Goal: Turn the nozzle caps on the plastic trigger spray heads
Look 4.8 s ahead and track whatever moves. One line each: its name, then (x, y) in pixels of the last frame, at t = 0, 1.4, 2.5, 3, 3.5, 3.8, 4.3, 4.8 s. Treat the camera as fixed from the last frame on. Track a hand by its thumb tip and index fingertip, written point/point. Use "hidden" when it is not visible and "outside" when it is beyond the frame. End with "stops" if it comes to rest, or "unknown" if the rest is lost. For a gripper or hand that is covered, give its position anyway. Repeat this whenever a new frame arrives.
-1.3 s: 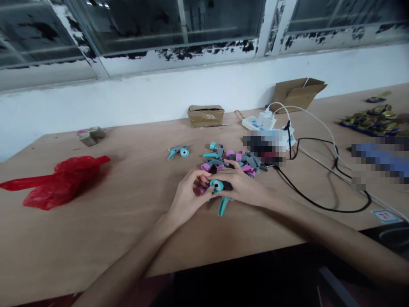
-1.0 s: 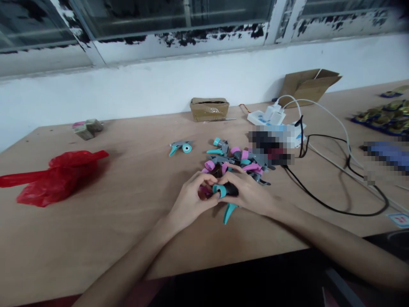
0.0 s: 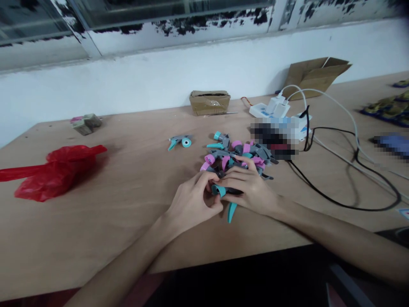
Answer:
teal and grey trigger spray head: (228, 196) (228, 189) (229, 191) (230, 192) (231, 190) (231, 189) (235, 166) (235, 166)
left hand: (214, 198)/(218, 184) (211, 184)/(215, 185) (216, 185)/(215, 184) (217, 190)/(221, 186) (218, 188)/(219, 183) (219, 187)/(223, 183) (184, 146)/(176, 134) (188, 140)/(187, 136)
right hand: (222, 194)/(218, 190) (219, 194)/(218, 178) (219, 197)/(220, 181) (222, 197)/(219, 181) (224, 192)/(218, 180) (221, 192)/(218, 178) (229, 157)/(230, 147) (223, 157)/(223, 145)

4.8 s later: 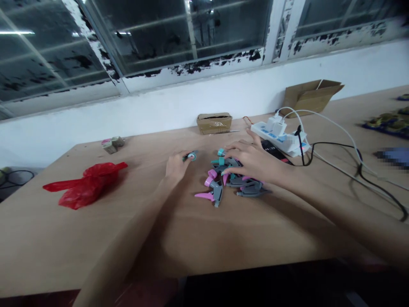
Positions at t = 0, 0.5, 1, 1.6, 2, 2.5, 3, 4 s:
teal and grey trigger spray head: (189, 156) (226, 195) (228, 194) (236, 204) (235, 202) (237, 204) (237, 206) (236, 202)
left hand: (195, 157)/(195, 153) (226, 189)/(231, 187) (220, 191)/(224, 188) (225, 202)/(223, 197) stops
right hand: (225, 172)/(225, 161) (221, 201)/(217, 179) (228, 199)/(222, 182) (230, 209)/(222, 194) (228, 204)/(223, 193) (229, 210)/(223, 196) (228, 211)/(222, 200) (229, 206)/(222, 194)

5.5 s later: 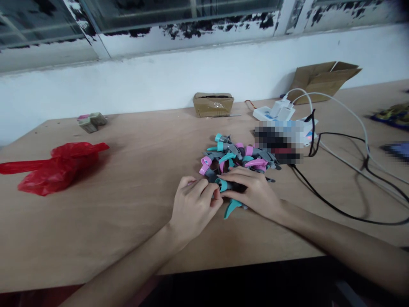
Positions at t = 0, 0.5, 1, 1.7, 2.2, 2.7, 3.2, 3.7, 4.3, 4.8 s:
left hand: (215, 189)/(216, 195) (213, 189)/(214, 194) (210, 184)/(214, 188) (215, 186)/(216, 185) (220, 188)/(220, 185) (221, 189)/(221, 187) (223, 191)/(224, 189) (222, 189)/(223, 188) (226, 193)/(225, 186) (227, 193)/(220, 185)

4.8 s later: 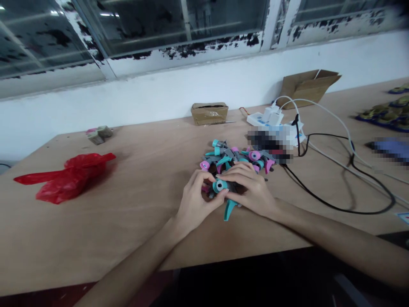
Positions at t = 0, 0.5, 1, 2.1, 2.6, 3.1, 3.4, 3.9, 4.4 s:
teal and grey trigger spray head: (227, 191) (207, 177) (200, 173) (200, 170) (204, 157) stops
pink and grey trigger spray head: hidden hidden (206, 189) (206, 189) (206, 189) (210, 187) (222, 193) (228, 199) (234, 206)
left hand: (223, 192)/(216, 185) (199, 171)/(190, 161) (191, 166)/(184, 159) (201, 166)/(191, 160) (203, 171)/(200, 167) (205, 188)/(201, 180) (224, 190)/(215, 187) (217, 194)/(220, 188) (219, 208)/(221, 194)
right hand: (221, 193)/(217, 180) (248, 178)/(249, 149) (225, 190)/(223, 155) (227, 186)/(220, 157) (234, 187)/(229, 159) (239, 172)/(230, 171) (221, 205)/(212, 180) (222, 206)/(221, 191) (225, 218)/(216, 203)

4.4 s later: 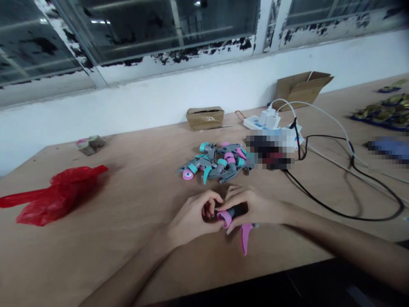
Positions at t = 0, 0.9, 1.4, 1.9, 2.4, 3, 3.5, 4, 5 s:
pink and grey trigger spray head: (237, 220) (234, 212) (232, 208) (230, 207) (233, 205) (234, 209) (234, 207) (235, 211) (182, 207)
left hand: (221, 223)/(222, 206) (217, 214)/(222, 204) (214, 210)/(217, 210) (210, 206)/(208, 208) (211, 200)/(201, 203) (215, 207)/(218, 205) (218, 208)/(220, 204) (219, 209)/(222, 208) (178, 196)/(178, 197)
right hand: (229, 234)/(217, 217) (224, 220)/(221, 206) (223, 214)/(217, 197) (222, 213)/(218, 197) (224, 213)/(218, 196) (226, 219)/(218, 200) (226, 213)/(220, 197) (225, 217)/(220, 201) (227, 198)/(225, 188)

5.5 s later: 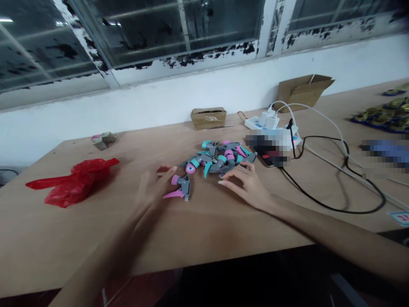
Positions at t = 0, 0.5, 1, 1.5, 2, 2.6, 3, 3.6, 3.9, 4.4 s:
pink and grey trigger spray head: (190, 167) (175, 160) (232, 183) (234, 186) (232, 186) (231, 188) (231, 190) (231, 184) (230, 184) (234, 176)
left hand: (175, 170)/(173, 170) (182, 165)/(176, 160) (229, 182)/(226, 184) (224, 186)/(226, 190) (220, 192)/(226, 185) (221, 193)/(224, 189) (219, 194)/(219, 190) (217, 188)/(220, 180) (215, 188)/(217, 191) (208, 179)/(209, 182)
right hand: (223, 184)/(223, 182) (226, 180)/(226, 179) (224, 188)/(225, 179) (227, 200)/(224, 184) (231, 190)/(225, 184) (230, 191)/(225, 186) (230, 195)/(224, 189) (228, 192)/(226, 184) (226, 191)/(226, 184) (229, 183)/(229, 176)

